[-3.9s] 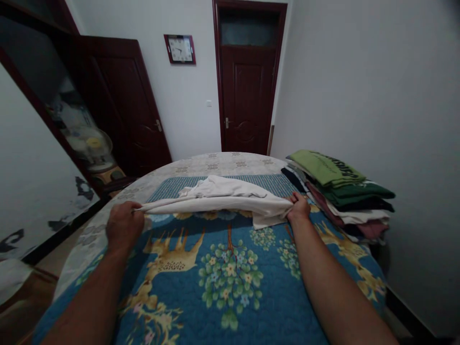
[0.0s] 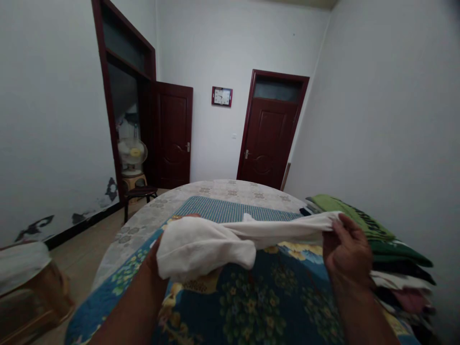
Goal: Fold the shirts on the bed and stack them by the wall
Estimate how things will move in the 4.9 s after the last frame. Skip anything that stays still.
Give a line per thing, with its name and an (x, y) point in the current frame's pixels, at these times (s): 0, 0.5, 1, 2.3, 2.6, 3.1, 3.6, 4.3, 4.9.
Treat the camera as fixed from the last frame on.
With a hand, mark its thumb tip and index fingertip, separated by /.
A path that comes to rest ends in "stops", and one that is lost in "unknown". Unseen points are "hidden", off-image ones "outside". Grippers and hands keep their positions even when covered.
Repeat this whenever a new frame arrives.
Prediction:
white long-sleeved shirt with black print: (234, 240) (246, 233) (256, 239) (260, 243) (260, 236) (260, 259) (256, 263) (250, 262) (252, 262)
right hand: (330, 221)/(339, 217) (299, 188)/(310, 168) (291, 237)/(292, 230) (320, 259)/(316, 252) (324, 253)/(320, 249) unknown

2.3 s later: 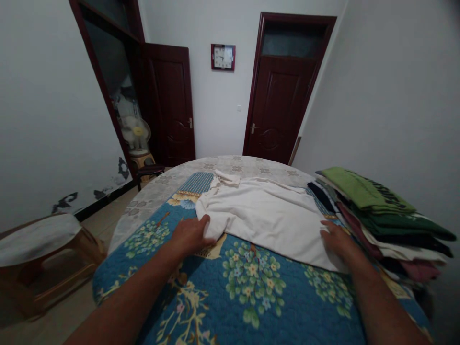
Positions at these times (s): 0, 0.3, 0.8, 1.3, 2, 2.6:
white long-sleeved shirt with black print: (262, 216) (262, 209) (261, 230) (258, 233) (253, 232) (254, 232)
left hand: (212, 236)/(209, 224) (193, 213)/(193, 218) (194, 233)/(178, 241) (231, 200)/(234, 199) (213, 182)/(204, 180) (200, 192)/(194, 193)

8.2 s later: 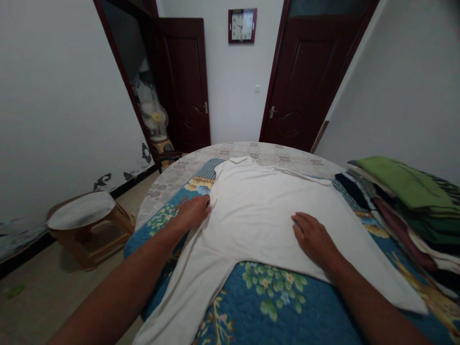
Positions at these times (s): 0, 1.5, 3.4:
white long-sleeved shirt with black print: (264, 217) (268, 215) (264, 207)
left hand: (210, 209)/(208, 206) (249, 209)/(254, 196) (235, 198)/(233, 187)
right hand: (296, 226)/(291, 218) (290, 222)/(284, 212) (307, 215)/(312, 205)

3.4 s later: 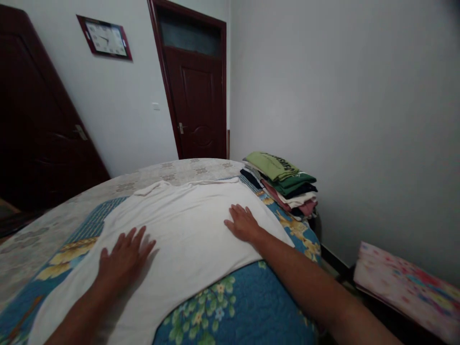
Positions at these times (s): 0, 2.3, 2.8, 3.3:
white long-sleeved shirt with black print: (188, 233) (185, 243) (196, 213) (185, 212)
left hand: (149, 244)/(145, 229) outside unknown
right hand: (226, 219)/(229, 207) (281, 224)/(276, 225) (247, 188)/(248, 189) (256, 196)/(254, 191)

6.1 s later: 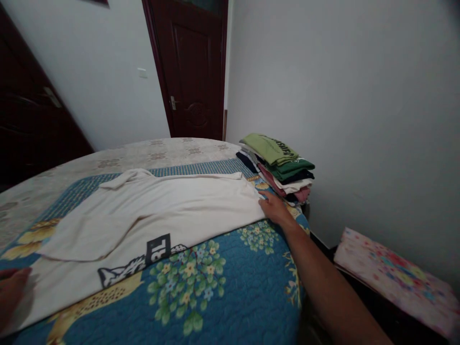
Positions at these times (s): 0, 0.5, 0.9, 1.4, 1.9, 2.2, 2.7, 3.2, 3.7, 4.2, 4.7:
white long-sleeved shirt with black print: (158, 216) (159, 217) (164, 218) (169, 224) (170, 223) (175, 223) (180, 220) (180, 221) (185, 218) (173, 221) (170, 218)
right hand: (260, 200)/(258, 192) (265, 199)/(265, 204) (268, 198)/(270, 203) (258, 202)/(255, 199) (248, 199)/(247, 192) (247, 199)/(247, 192) (247, 200)/(246, 193) (247, 200)/(247, 193) (248, 202)/(246, 194) (247, 198)/(250, 190) (241, 185)/(240, 183)

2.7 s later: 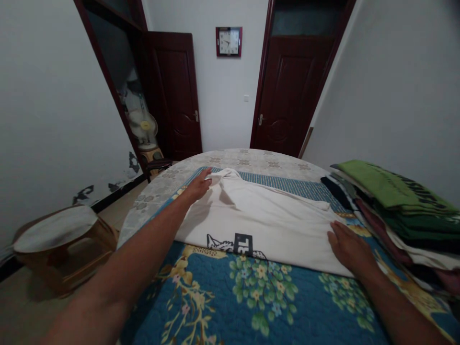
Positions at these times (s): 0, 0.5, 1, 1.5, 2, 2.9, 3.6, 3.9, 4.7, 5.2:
white long-sleeved shirt with black print: (255, 218) (255, 219) (257, 219) (250, 217) (248, 214) (242, 218) (243, 220) (247, 222) (246, 225) (245, 226)
left hand: (211, 181)/(213, 171) (208, 206)/(209, 204) (246, 214)/(249, 200) (208, 214)/(206, 202) (235, 207)/(235, 198) (235, 210)/(234, 198) (237, 210)/(236, 199) (239, 211)/(234, 198) (227, 179)/(223, 174) unknown
right hand: (331, 233)/(329, 225) (330, 234)/(330, 225) (330, 236)/(328, 225) (331, 230)/(337, 223) (327, 212)/(325, 210) unknown

